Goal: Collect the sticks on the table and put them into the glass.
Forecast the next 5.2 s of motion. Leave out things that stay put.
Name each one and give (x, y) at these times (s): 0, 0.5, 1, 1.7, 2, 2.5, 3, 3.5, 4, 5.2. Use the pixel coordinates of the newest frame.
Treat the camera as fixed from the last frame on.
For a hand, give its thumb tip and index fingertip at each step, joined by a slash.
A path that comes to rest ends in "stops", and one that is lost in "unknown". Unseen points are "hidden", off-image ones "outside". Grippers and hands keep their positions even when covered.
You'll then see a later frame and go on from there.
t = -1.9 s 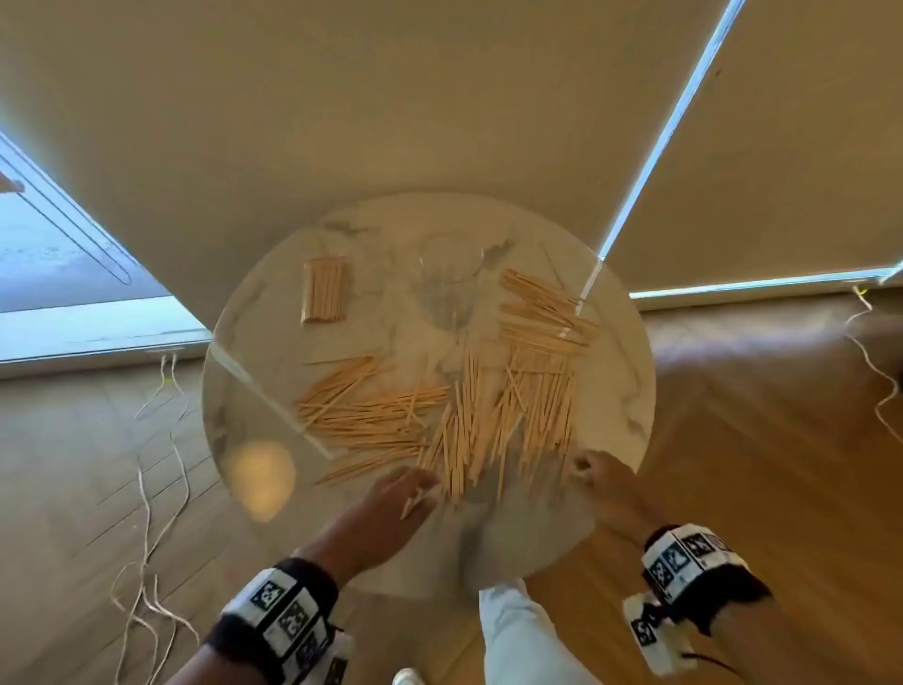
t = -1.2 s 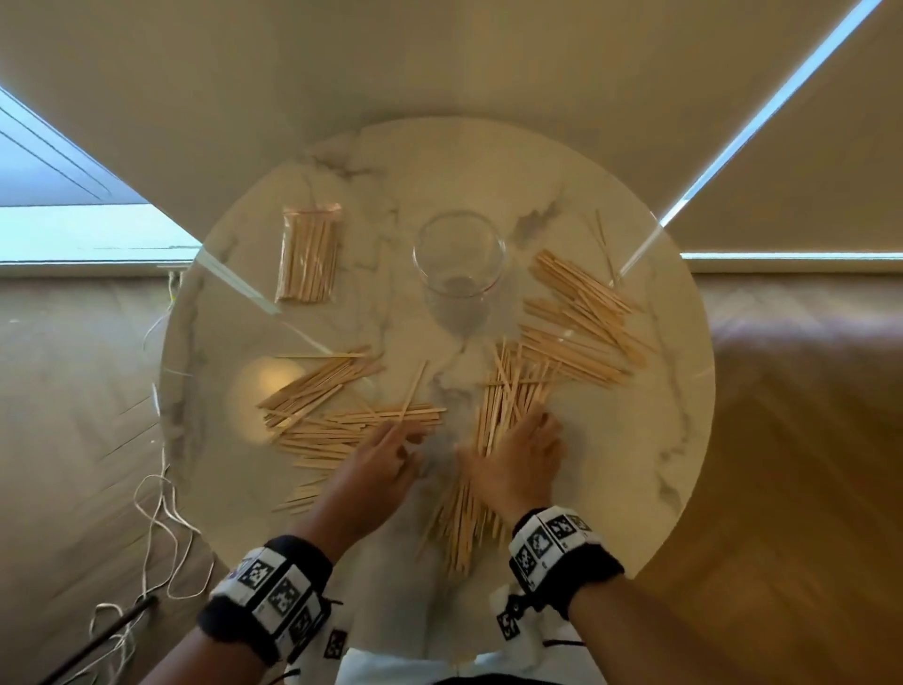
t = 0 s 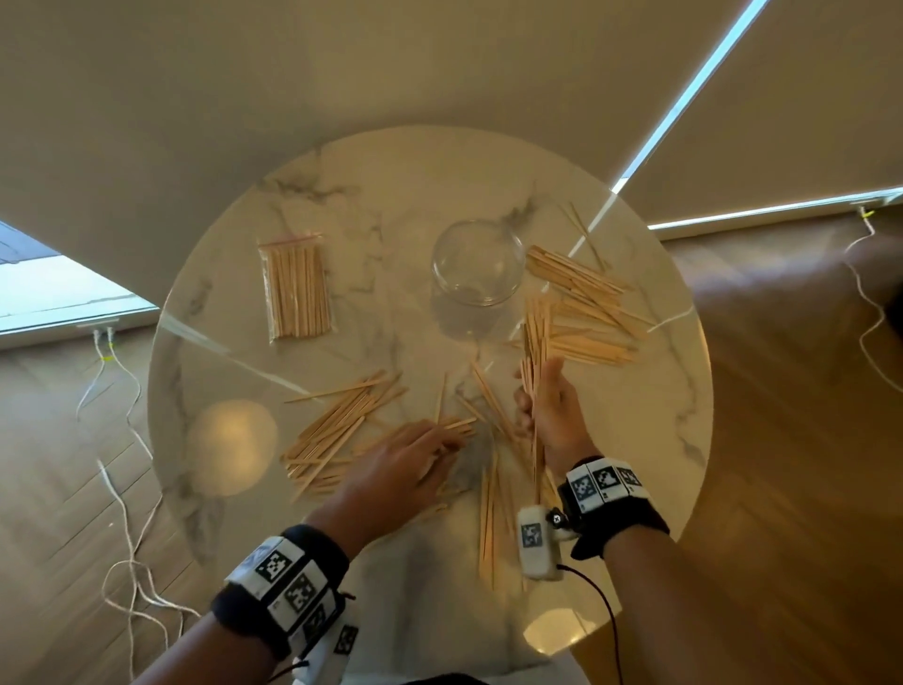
bunch of wooden sticks: (538, 388) (563, 389) (582, 384) (578, 372) (577, 369) (532, 413) (524, 425) (554, 350) (583, 144) (475, 274)
left hand: (456, 457)/(463, 444) (483, 406)/(475, 368) (527, 382)/(527, 367) (579, 438)/(557, 389) (545, 407)/(534, 372) (563, 285)/(571, 282) (526, 311)/(541, 320) (505, 381)/(497, 347) (500, 326)/(429, 231) (448, 412)/(427, 365)
right hand: (548, 353)/(516, 376) (531, 375)/(549, 398) (561, 356)/(557, 387) (585, 322)/(583, 349) (564, 334)/(566, 370) (497, 425)/(517, 448) (482, 413)/(497, 431) (543, 298)/(565, 330) (526, 123)/(546, 165) (533, 442)/(543, 415)

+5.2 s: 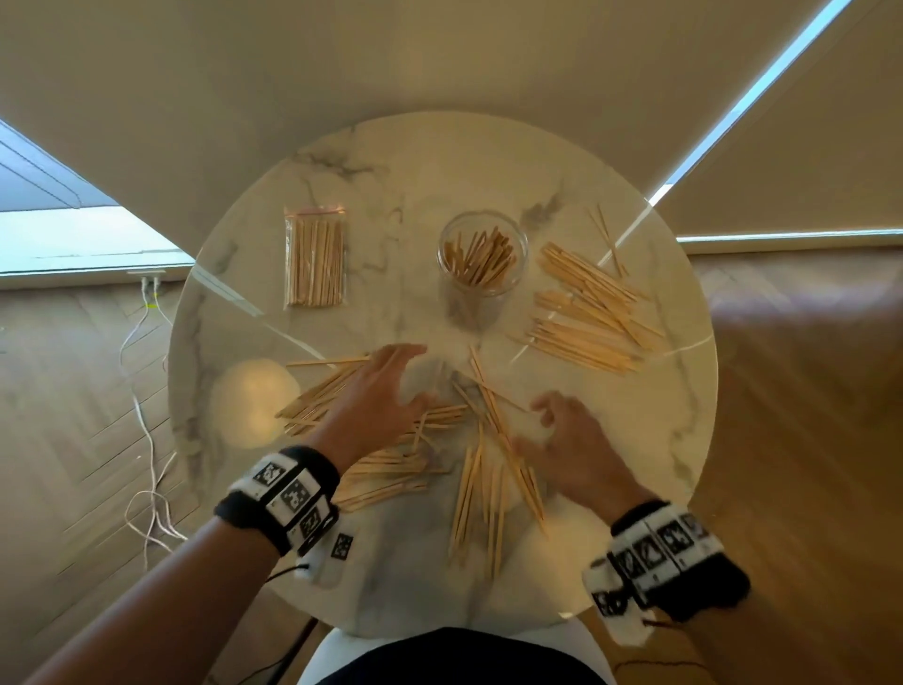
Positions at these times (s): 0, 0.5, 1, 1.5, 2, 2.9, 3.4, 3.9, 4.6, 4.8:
bunch of wooden sticks: (395, 452) (433, 438) (422, 449) (464, 402) (502, 393) (515, 399) (506, 439) (487, 451) (517, 379) (554, 314)
left hand: (436, 396)/(424, 348) (427, 447)/(428, 409) (370, 433)/(385, 415) (338, 439)/(359, 428) (402, 429)/(416, 419) (463, 415)/(465, 416) (435, 393)/(437, 393) (502, 352)/(515, 372) (470, 402)/(478, 377) (455, 336)/(459, 316)
right hand: (514, 436)/(529, 413) (463, 436)/(483, 415) (407, 421)/(477, 390) (461, 423)/(473, 409) (499, 353)/(497, 385) (506, 357)/(517, 383) (492, 389)/(508, 424) (444, 426)/(460, 447) (511, 330)/(530, 370) (544, 259)/(566, 298)

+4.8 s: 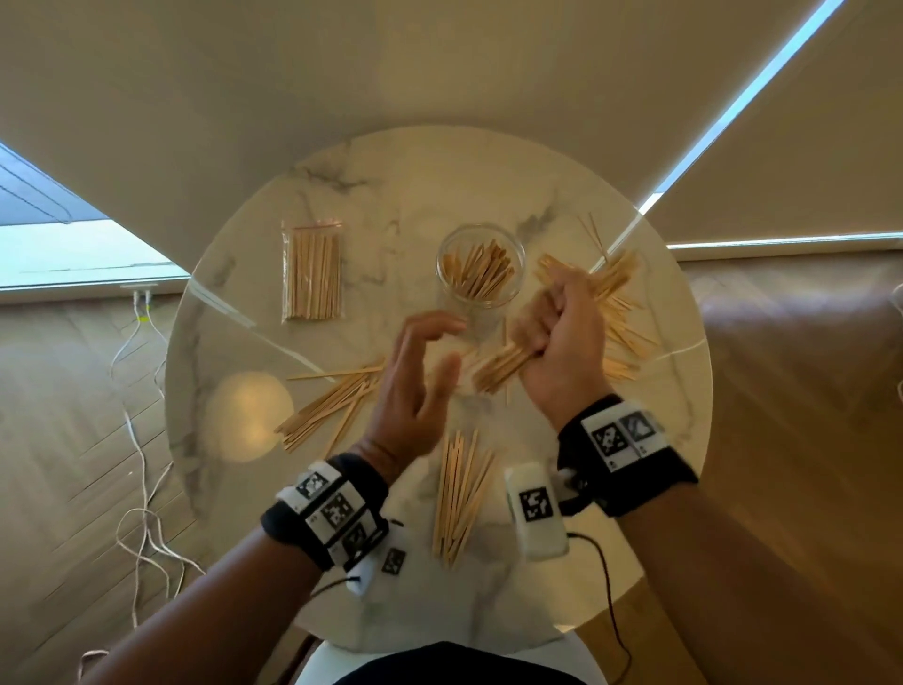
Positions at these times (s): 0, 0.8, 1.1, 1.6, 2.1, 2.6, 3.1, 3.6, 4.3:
bunch of wooden sticks: (553, 325) (468, 266) (470, 275) hidden hidden hidden hidden hidden hidden
bunch of wooden sticks: (618, 328) (618, 328) (618, 328) (565, 327) (554, 380) (546, 370) (540, 372) (560, 344) (576, 371)
left hand: (457, 349)/(460, 328) (490, 320)/(462, 241) (490, 320)/(460, 239) (481, 411)/(475, 383) (525, 411)/(524, 391) (520, 396)/(519, 386) (450, 437)/(459, 426) (426, 442)/(441, 433) (522, 393)/(524, 354)
right hand: (543, 271)/(565, 309) (468, 282)/(459, 273) (473, 244)/(457, 240) (568, 349)/(587, 318) (599, 271)/(612, 244) (569, 381)/(562, 347) (530, 386)/(543, 367) (539, 336)/(555, 345) (548, 342)/(562, 376)

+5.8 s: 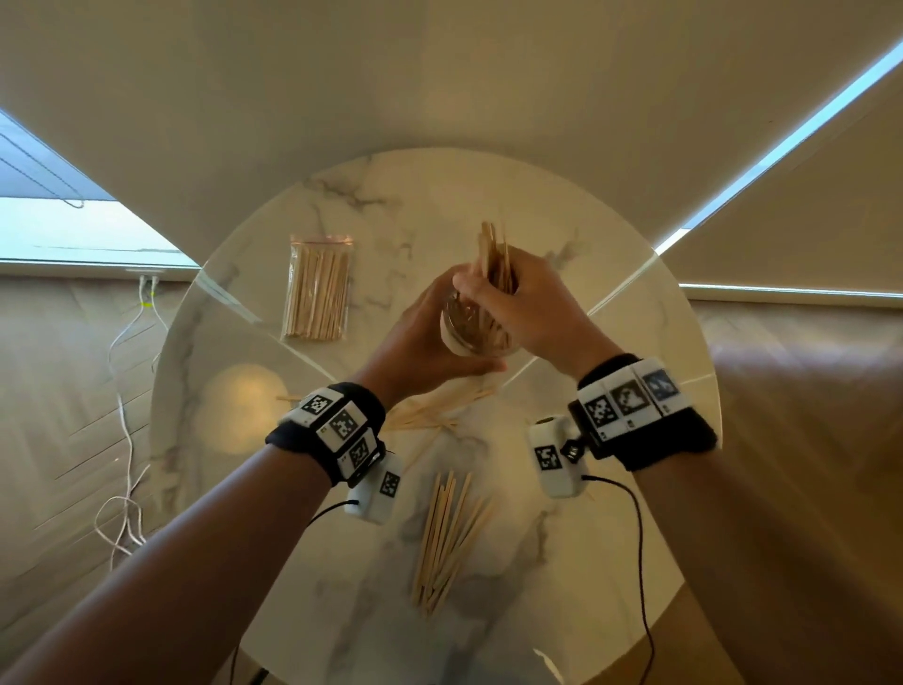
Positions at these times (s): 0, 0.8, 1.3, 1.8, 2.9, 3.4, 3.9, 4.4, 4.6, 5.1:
bunch of wooden sticks: (492, 282) (476, 312) (472, 314) (480, 309) hidden hidden hidden hidden hidden hidden
bunch of wooden sticks: (419, 410) (419, 410) (419, 410) (419, 410) (433, 492) (425, 504) stops
left hand: (502, 365)/(475, 271) (496, 365)/(467, 273) (499, 365)/(468, 268) (500, 369)/(469, 273) (402, 477)/(402, 441) (401, 510)/(399, 503) (402, 423)/(405, 407) (403, 495)/(407, 488) (398, 496)/(402, 482) (399, 486)/(404, 468)
right hand: (458, 276)/(471, 291) (463, 325)/(455, 307) (475, 324)/(454, 331) (512, 338)/(484, 350) (442, 512)/(456, 490) (432, 527)/(434, 526) (454, 440)/(456, 435) (445, 431)/(458, 419) (471, 455)/(475, 436) (432, 476)/(455, 467)

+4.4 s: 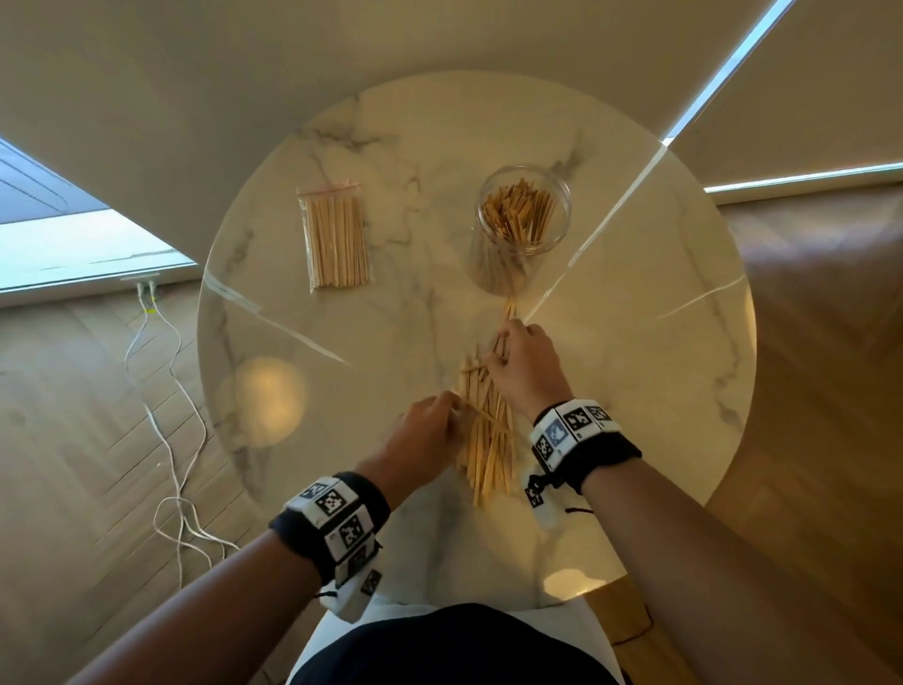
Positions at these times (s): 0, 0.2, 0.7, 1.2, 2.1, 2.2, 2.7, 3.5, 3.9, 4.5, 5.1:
bunch of wooden sticks: (488, 418) (490, 418) (489, 420) (478, 392) (492, 360) (500, 364) (502, 385) (485, 397) (499, 376) (503, 399) (571, 377)
left hand: (463, 414)/(464, 409) (459, 415)/(458, 404) (457, 407)/(457, 391) (421, 378)/(427, 370) (390, 389)/(394, 378) (393, 382)/(397, 373) (432, 273)/(437, 262) (400, 412)/(406, 396) (390, 434)/(399, 419) (415, 405)/(416, 381) (533, 415)/(526, 378)
right hand: (490, 349)/(500, 337) (519, 366)/(519, 350) (489, 389)/(506, 381) (467, 428)/(492, 398) (492, 375)/(495, 364) (495, 372)/(492, 367) (493, 392)/(484, 390) (465, 409)/(475, 383) (477, 381)/(493, 371) (489, 368)/(482, 390) (580, 319)/(574, 349)

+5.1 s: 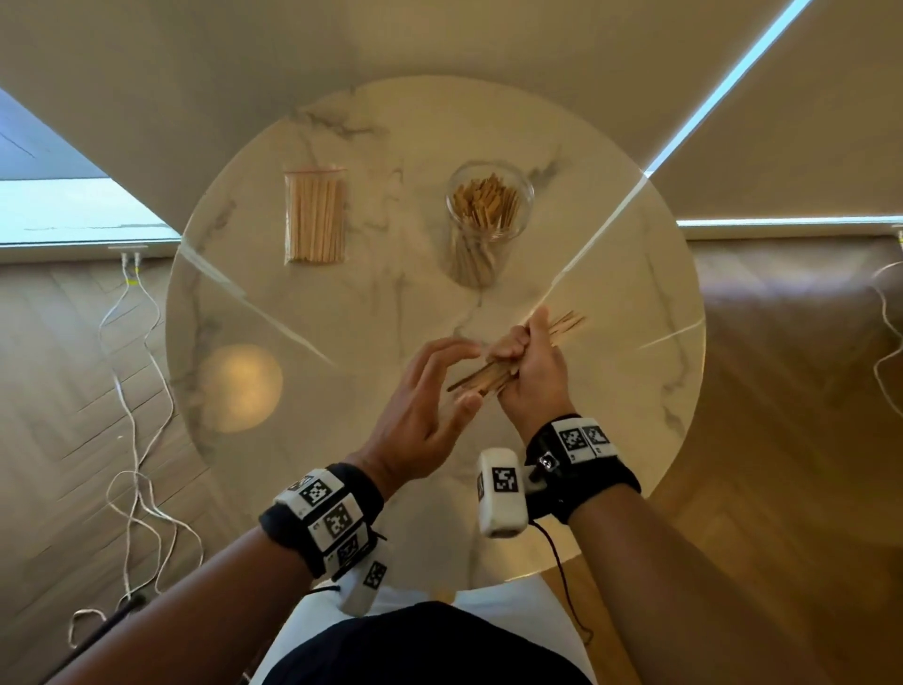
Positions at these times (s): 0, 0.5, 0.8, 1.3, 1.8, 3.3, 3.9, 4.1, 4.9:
bunch of wooden sticks: (516, 357) (545, 354) (528, 365) (510, 350) (535, 332) (622, 109) (486, 195) (479, 198) (478, 207)
left hand: (472, 383)/(474, 353) (426, 407)/(419, 399) (415, 386)/(414, 390) (482, 353)/(472, 343) (493, 328)/(493, 314) (496, 272)/(443, 168) (496, 256)/(453, 170) stops
right hand: (535, 308)/(525, 334) (534, 310)/(540, 331) (512, 322)/(521, 344) (504, 310)/(493, 335) (532, 290)/(531, 320) (593, 62)/(614, 107) (492, 194)/(491, 186) (480, 223)/(474, 203) (491, 202)/(480, 203)

